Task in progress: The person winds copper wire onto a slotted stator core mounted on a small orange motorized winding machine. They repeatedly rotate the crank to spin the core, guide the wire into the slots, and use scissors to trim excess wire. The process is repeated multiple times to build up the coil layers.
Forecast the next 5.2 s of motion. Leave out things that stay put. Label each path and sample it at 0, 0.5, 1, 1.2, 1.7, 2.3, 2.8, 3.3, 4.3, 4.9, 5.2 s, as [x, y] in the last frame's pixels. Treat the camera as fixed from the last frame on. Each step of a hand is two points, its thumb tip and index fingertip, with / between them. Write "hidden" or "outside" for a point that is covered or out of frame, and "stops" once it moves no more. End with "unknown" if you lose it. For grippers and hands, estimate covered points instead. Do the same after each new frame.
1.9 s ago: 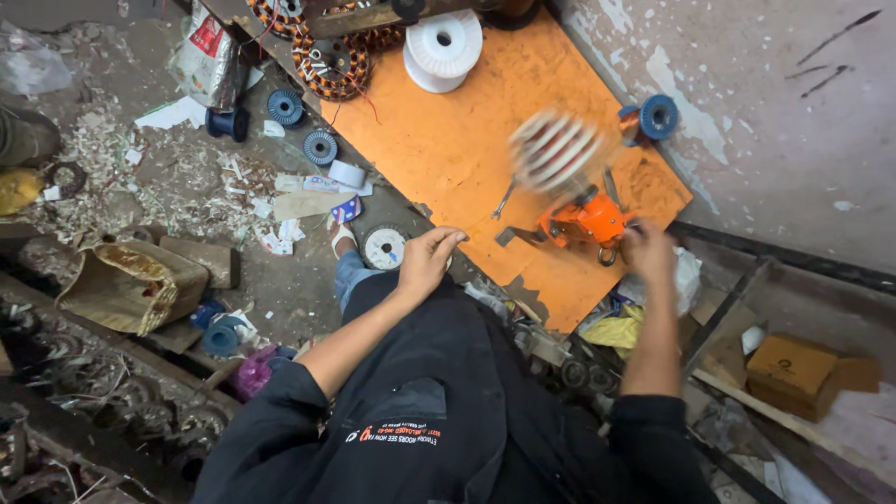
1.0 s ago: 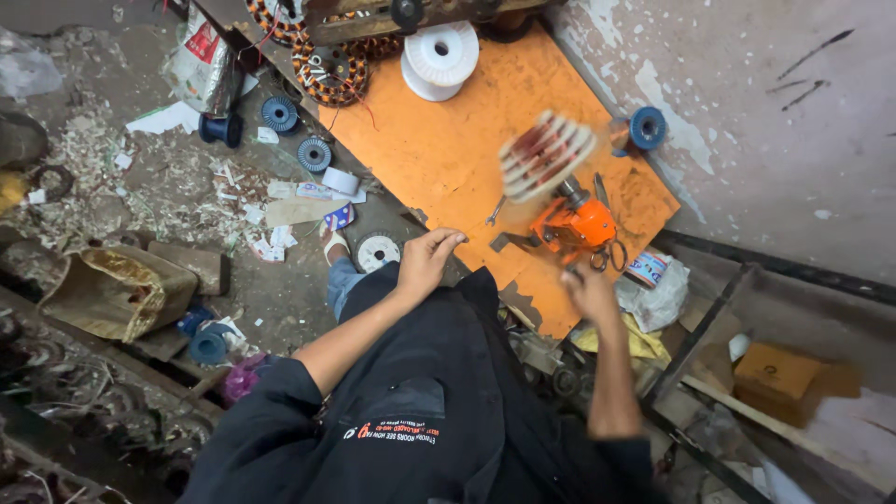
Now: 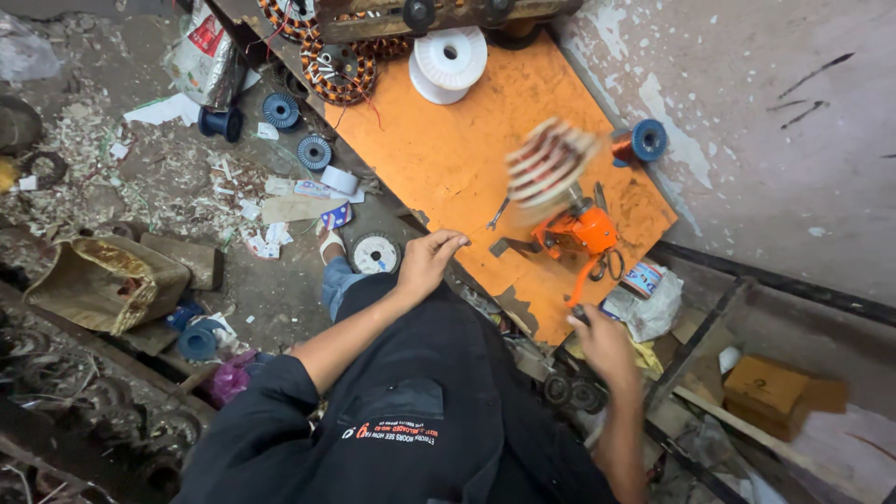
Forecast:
stepped white coil former on wooden plate: [549, 164] [550, 171] [566, 166] [564, 162] [561, 161] [550, 195] [550, 195] [547, 204] [562, 194] [587, 194] [583, 199]
orange crank with black handle: [577, 304] [649, 240] [580, 259] [574, 264] [576, 276] [579, 292] stops
large metal scissors: [606, 238] [606, 238] [606, 238] [606, 238] [606, 238] [608, 244] [609, 247] [629, 267] [604, 249] [786, 253] [786, 253]
small copper wire coil: hidden hidden hidden [540, 143] [534, 143] [514, 169] [514, 169] [514, 169] [514, 169] [514, 169] hidden
left hand: [459, 239]/[463, 239] [460, 236]/[465, 237] [474, 234]/[476, 235] [487, 229]/[490, 232] [482, 226]/[484, 229] [475, 234]/[475, 234] [511, 188]/[513, 172] [552, 194]/[555, 183] [553, 197]/[546, 199] [576, 205]/[569, 203] [584, 205]/[599, 191]
right hand: [570, 317]/[580, 315] [646, 246]/[650, 238] [573, 260]/[583, 252] [566, 264]/[586, 250] [553, 190]/[552, 171] [619, 221]/[621, 205] [598, 276]/[612, 258] [603, 302]/[639, 253] [596, 266]/[601, 240] [625, 251]/[633, 246] [618, 243]/[625, 241]

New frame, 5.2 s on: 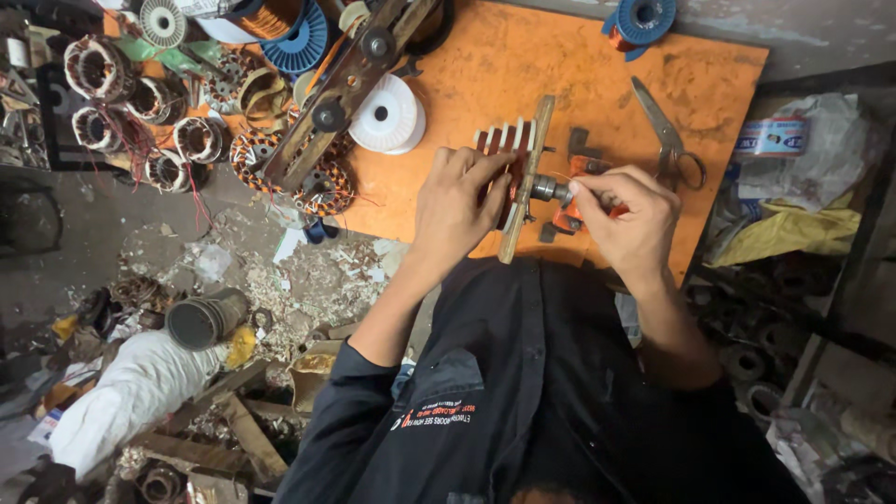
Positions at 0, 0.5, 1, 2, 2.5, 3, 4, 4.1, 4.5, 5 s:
stepped white coil former on wooden plate: [517, 165] [522, 166] [520, 162] [521, 155] [523, 159] [533, 149] [517, 162] [514, 157] [521, 158] [501, 171]
large metal scissors: [669, 140] [669, 140] [669, 140] [669, 140] [669, 140] [669, 140] [669, 140] [669, 140] [625, 153] [463, 266]
left hand: [506, 179]/[510, 157] [511, 191]/[515, 166] [511, 180]/[507, 165] [520, 194]/[511, 171] [513, 177]/[513, 167] [520, 177]/[531, 161] [512, 189]/[499, 160] [517, 195]/[505, 163] [515, 176]/[511, 165] [455, 119]/[457, 107]
right hand: [576, 184]/[582, 177] [555, 189]/[559, 185] [542, 185]/[548, 175] [512, 180]/[522, 172] [532, 172]/[556, 170] [515, 183]/[534, 192] [656, 143]/[663, 123] [675, 149]/[683, 131] [666, 172]/[685, 134] [652, 232]/[671, 160]

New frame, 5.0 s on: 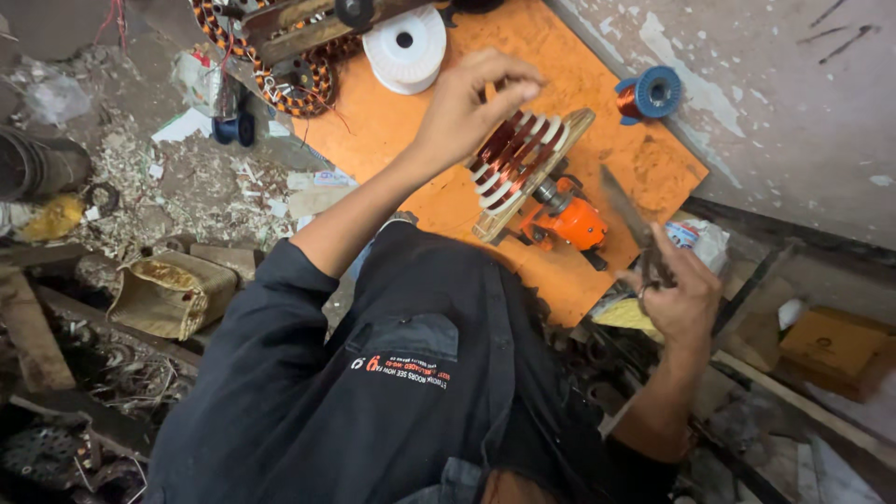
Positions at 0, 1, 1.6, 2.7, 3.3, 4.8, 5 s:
large metal scissors: [644, 238] [638, 216] [628, 208] [621, 203] [626, 204] [431, 216] [433, 214]
left hand: [530, 97]/[535, 87] [482, 159]/[490, 147] [482, 164]/[468, 156] [497, 159]/[508, 153] [374, 37]/[380, 25] [396, 197]/[402, 193] [399, 200]/[403, 198]
right hand: [615, 278]/[659, 225] [625, 257]/[670, 208] [610, 241]/[647, 210] [618, 235]/[632, 205] [622, 237]/[635, 206] [430, 262]/[433, 203] [426, 257]/[431, 200]

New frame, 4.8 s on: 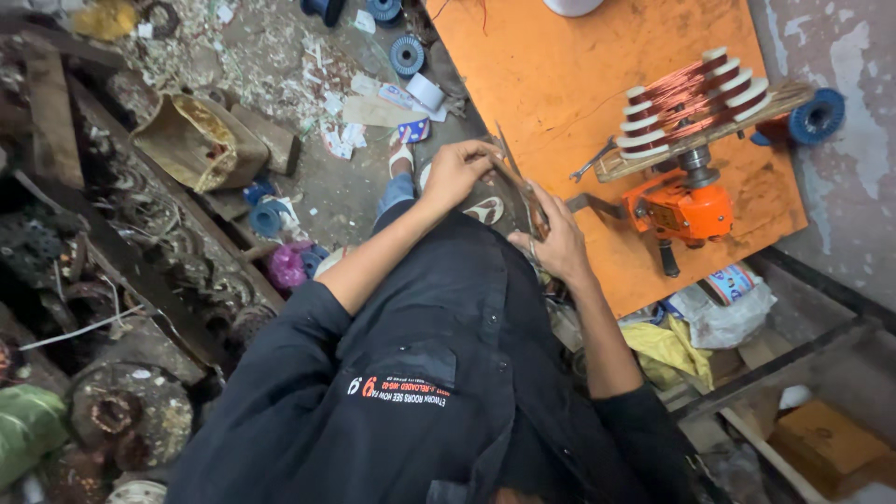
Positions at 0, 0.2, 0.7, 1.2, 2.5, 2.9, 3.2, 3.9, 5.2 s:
stepped white coil former on wooden plate: [693, 112] [693, 112] [693, 112] [693, 112] [693, 112] [693, 112] [693, 112] [696, 140] [694, 129]
large metal scissors: [524, 192] [525, 192] [601, 307] [659, 269] stops
small steel wrench: [591, 162] [591, 162] [591, 162] [591, 162] [591, 162] [596, 176] [600, 188] [612, 218] [624, 183]
small copper wire coil: [678, 81] [678, 81] [678, 81] [678, 81] [678, 81] [678, 81] [678, 81] [681, 110] [681, 103]
left hand: [494, 158]/[501, 155] [496, 161]/[500, 161] [539, 229]/[537, 233] [640, 202]/[646, 214] [607, 254]/[603, 239] [643, 265]/[659, 249] [636, 246]/[653, 215] [652, 175]/[644, 179] [659, 170]/[627, 177]
right hand: [507, 240]/[533, 181] [507, 235]/[536, 179] [587, 330]/[617, 313] [631, 242]/[629, 235] [595, 259]/[599, 251] [579, 190]/[619, 178] [579, 171]/[609, 160] [626, 234]/[602, 231] [638, 200]/[643, 190]

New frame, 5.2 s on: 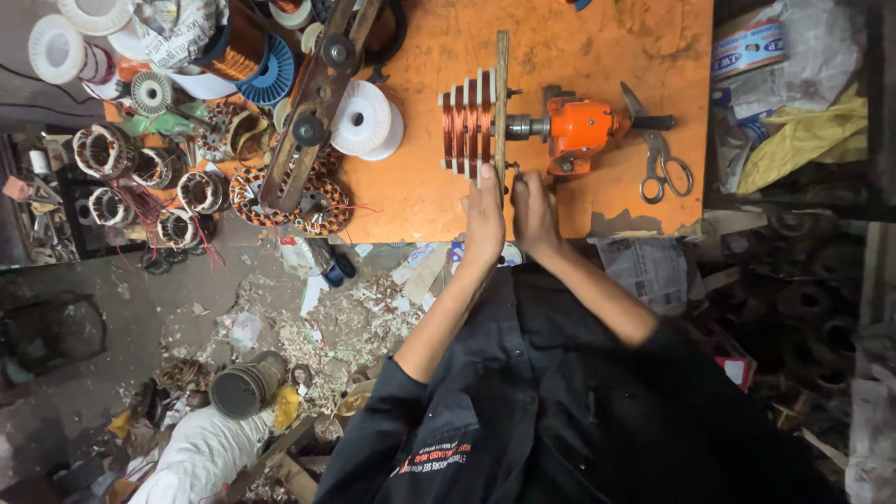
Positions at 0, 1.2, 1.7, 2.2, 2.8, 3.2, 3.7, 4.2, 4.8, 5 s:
left hand: [487, 169]/[498, 180] [486, 182]/[497, 184] [490, 180]/[497, 188] [487, 181]/[496, 191] [490, 184]/[498, 196] [489, 188]/[498, 176] [491, 185]/[499, 187] [459, 184]/[465, 171] [443, 170]/[450, 157] [442, 168]/[451, 158]
right hand: [517, 183]/[515, 173] [510, 182]/[509, 194] [495, 172]/[504, 163] [512, 174]/[511, 199] [515, 174]/[512, 187] [522, 186]/[513, 210] [513, 181]/[511, 188] [521, 174]/[524, 179] [521, 161]/[517, 170] [520, 168]/[519, 162]

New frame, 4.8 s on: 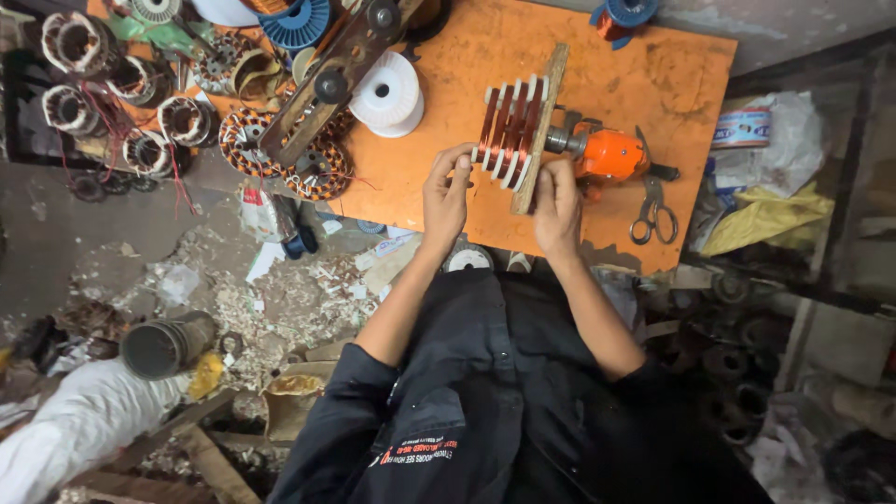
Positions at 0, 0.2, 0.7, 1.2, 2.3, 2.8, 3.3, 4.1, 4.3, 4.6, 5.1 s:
stepped white coil former on wooden plate: [518, 132] [520, 132] [522, 129] [533, 126] [529, 126] [524, 126] [526, 122] [532, 131] [536, 130] [528, 135] [522, 142]
small copper wire coil: [490, 122] [491, 125] [492, 123] [500, 121] [494, 121] [489, 121] [492, 116] [496, 126] [501, 126] [491, 130] [470, 131]
left hand: [467, 159]/[476, 148] [468, 157]/[478, 149] [470, 153]/[481, 145] [483, 114]/[486, 119] [482, 110]/[484, 127] [479, 113]/[482, 127] [479, 109]/[482, 122] [490, 152]/[485, 135] [494, 150]/[491, 140] [484, 147]/[488, 140] [458, 131]/[474, 138]
right hand: [546, 169]/[538, 177] [545, 174]/[544, 168] [550, 170]/[549, 164] [574, 141]/[573, 127] [573, 130]/[572, 123] [574, 129]/[570, 122] [575, 127]/[571, 123] [575, 142]/[576, 134] stops

